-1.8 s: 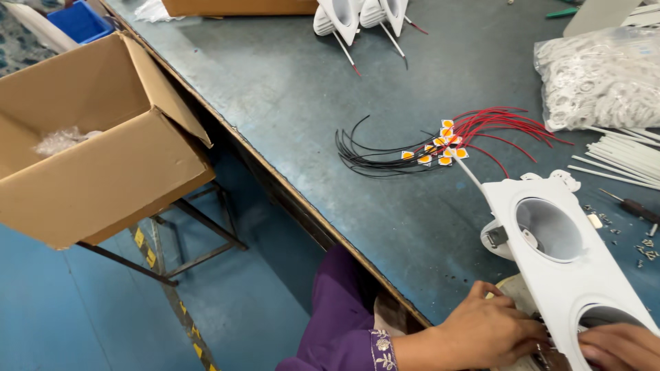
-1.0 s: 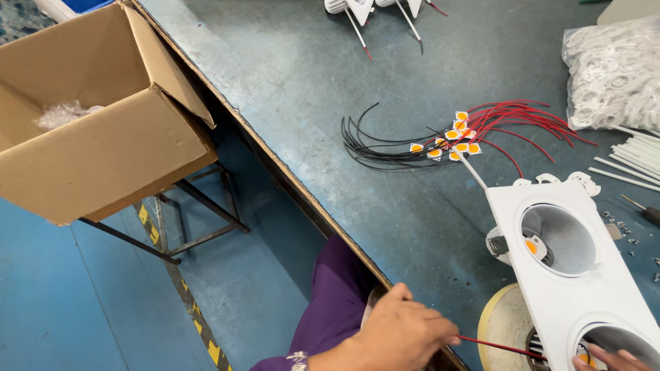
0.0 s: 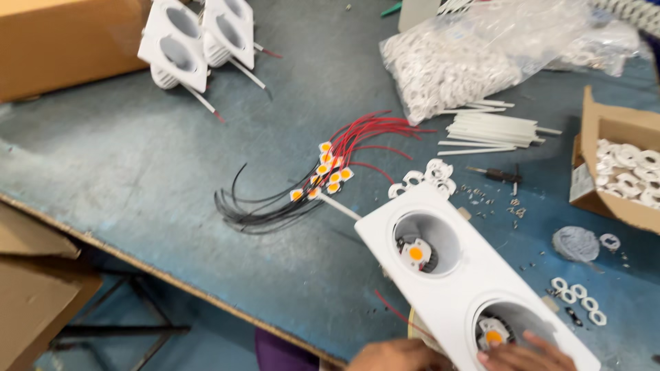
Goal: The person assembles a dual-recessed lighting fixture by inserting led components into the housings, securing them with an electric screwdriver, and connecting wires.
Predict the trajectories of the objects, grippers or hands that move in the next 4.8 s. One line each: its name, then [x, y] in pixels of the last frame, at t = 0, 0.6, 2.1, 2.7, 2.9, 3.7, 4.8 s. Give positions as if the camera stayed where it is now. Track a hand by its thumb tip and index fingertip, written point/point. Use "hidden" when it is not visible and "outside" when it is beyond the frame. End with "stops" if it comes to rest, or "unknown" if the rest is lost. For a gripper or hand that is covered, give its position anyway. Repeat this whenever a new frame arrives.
white dual-recessed light fixture: [466, 283] [467, 280] [470, 281] [450, 273] [446, 276] [449, 273] [451, 289]
left hand: [431, 368]/[442, 361] [449, 358]/[450, 343] [381, 335]/[382, 316] [438, 360]/[437, 358] [406, 366]/[411, 370] [361, 349]/[350, 343] [392, 293]/[379, 253]
right hand: [504, 370]/[488, 353] [522, 370]/[504, 335] outside/[487, 337] outside outside [576, 368]/[568, 326] [500, 322]/[548, 280]

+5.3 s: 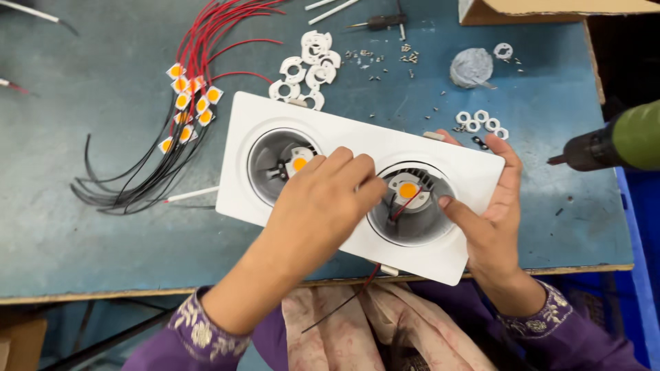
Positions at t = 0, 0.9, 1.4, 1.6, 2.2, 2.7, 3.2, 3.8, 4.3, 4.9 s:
white dual-recessed light fixture: [356, 185] [352, 176] [352, 174] [356, 171] [376, 167] [382, 169] [380, 166] [380, 176] [379, 175] [379, 170]
left hand: [373, 207]/[377, 195] [420, 199]/[423, 193] [420, 217]/[419, 213] [413, 224]/[409, 223] [429, 212]/[420, 215] [428, 240]/[415, 221] [411, 263]/[416, 213] [417, 268]/[413, 222] [419, 267]/[408, 223] [419, 268]/[416, 215]
right hand: [439, 201]/[484, 138] [470, 165]/[483, 125] [475, 162]/[485, 124] [479, 162]/[491, 121] [465, 171]/[492, 127] [473, 176]/[501, 130] [494, 168]/[493, 137] [419, 252]/[409, 227] [405, 234]/[397, 232] [398, 241]/[386, 249]

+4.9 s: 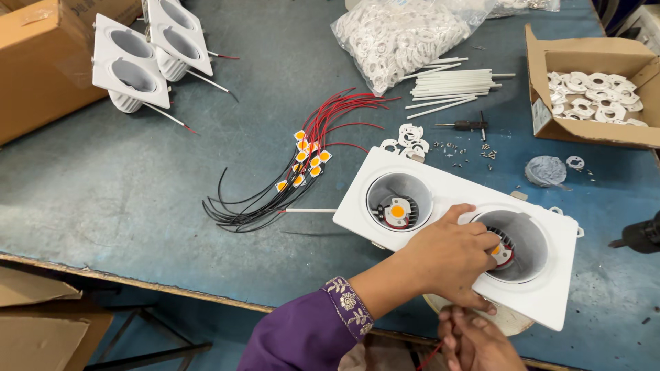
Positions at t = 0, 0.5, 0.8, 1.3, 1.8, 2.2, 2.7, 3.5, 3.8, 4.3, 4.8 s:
white dual-recessed light fixture: [454, 224] [448, 221] [445, 221] [442, 213] [457, 209] [462, 208] [463, 199] [479, 201] [438, 189] [445, 201] [445, 201]
white insulating sleeve tube: hidden hidden hidden hidden hidden hidden hidden hidden hidden [439, 99] [371, 75]
left hand: [488, 316]/[485, 268] [483, 310]/[486, 266] [485, 312]/[486, 268] [433, 292]/[426, 290] [464, 275]/[460, 277] [466, 273]/[458, 262] [465, 258]/[461, 249] [327, 314]/[338, 278] [390, 149]/[387, 126] [402, 110]/[406, 107] [355, 66]/[348, 64]
right hand: [458, 310]/[445, 317] [425, 301]/[420, 323] [430, 307]/[415, 322] [424, 328]/[410, 343] [408, 358]/outside outside/[465, 364] [514, 262]/[517, 235] [539, 291]/[566, 253] [550, 304]/[562, 274] [541, 294]/[535, 273] [557, 295]/[552, 278]

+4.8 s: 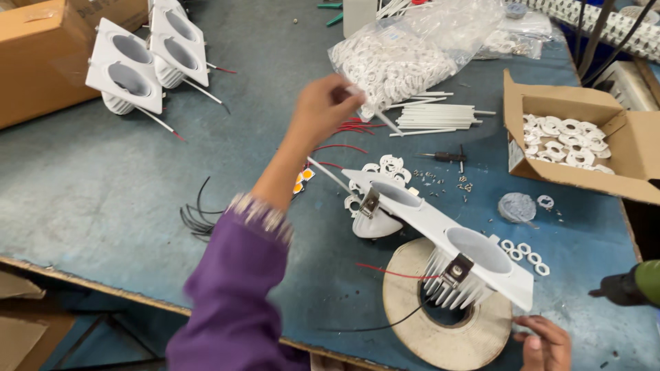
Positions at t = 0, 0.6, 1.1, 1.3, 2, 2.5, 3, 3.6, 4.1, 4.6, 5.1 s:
white insulating sleeve tube: [373, 110] [329, 280] [352, 259] [385, 251] [398, 334] [233, 288] [258, 286] [316, 298] [315, 288] [312, 286] [328, 320]
left hand: [360, 101]/[353, 98] [332, 284]/[323, 276] [345, 275]/[353, 274] [382, 267]/[390, 265] [380, 346]/[388, 339] [222, 283]/[237, 252] [252, 281]/[270, 254] [331, 301]/[346, 289] [340, 299]/[346, 291] [338, 299]/[345, 292] [375, 315]/[375, 304]
right hand: [533, 335]/[530, 318] [436, 356]/[435, 339] [443, 345]/[436, 322] [442, 343]/[430, 324] [429, 340]/[404, 317] [385, 318]/[385, 312] [386, 335]/[387, 333] [397, 304]/[398, 299] [393, 323]/[390, 313] [398, 321]/[400, 320] [408, 327]/[409, 289]

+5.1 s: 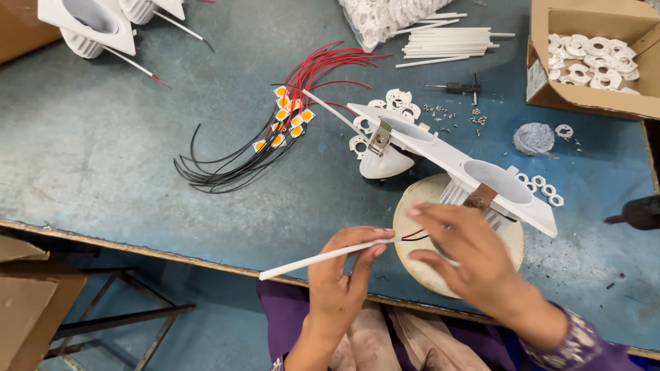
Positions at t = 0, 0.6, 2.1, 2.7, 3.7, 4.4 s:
white dual-recessed light fixture: [448, 161] [442, 164] [436, 161] [435, 159] [404, 212] [406, 206]
white insulating sleeve tube: [328, 256] [350, 266] [397, 242] [401, 240] [409, 299] [410, 297]
left hand: [377, 247]/[377, 236] [396, 235]/[399, 228] [441, 234]/[426, 221] [439, 222]/[434, 211] [390, 289]/[400, 283] [409, 287]/[398, 276]
right hand: [412, 256]/[414, 219] [435, 221]/[435, 206] [498, 221]/[497, 196] [492, 220]/[494, 196] [478, 274]/[466, 260] [472, 269]/[466, 259]

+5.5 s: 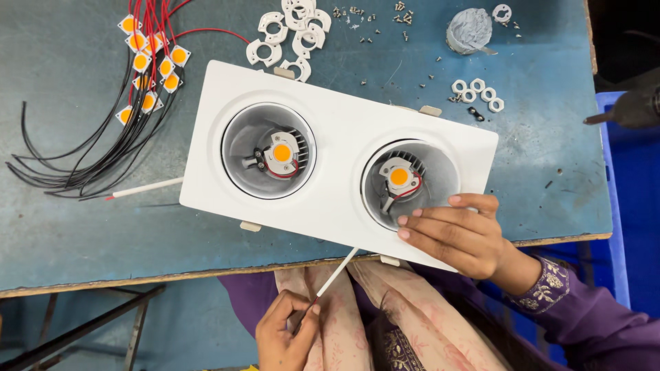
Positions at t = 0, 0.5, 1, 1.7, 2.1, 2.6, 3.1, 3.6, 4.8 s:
white dual-recessed light fixture: [338, 167] [328, 167] [352, 141] [340, 157] [306, 194] [336, 172] [328, 177] [330, 191] [332, 182]
white insulating sleeve tube: [338, 271] [338, 271] [354, 250] [351, 260] [352, 269] [352, 279] [347, 289] hidden [343, 322]
left hand: [314, 308]/[309, 312] [322, 318]/[324, 300] [335, 299]/[336, 295] [340, 278]/[350, 263] [347, 278]/[340, 271] [326, 295]/[325, 281] [331, 338]/[324, 334] [404, 348]/[389, 227] [407, 308]/[396, 219]
right hand: [416, 235]/[402, 228] [415, 239]/[400, 227] [429, 204]/[416, 192] [405, 214]/[399, 191] [397, 264]/[381, 255] [416, 249]/[404, 239] [412, 254]/[398, 241] [409, 267]/[395, 249] [410, 276]/[400, 249]

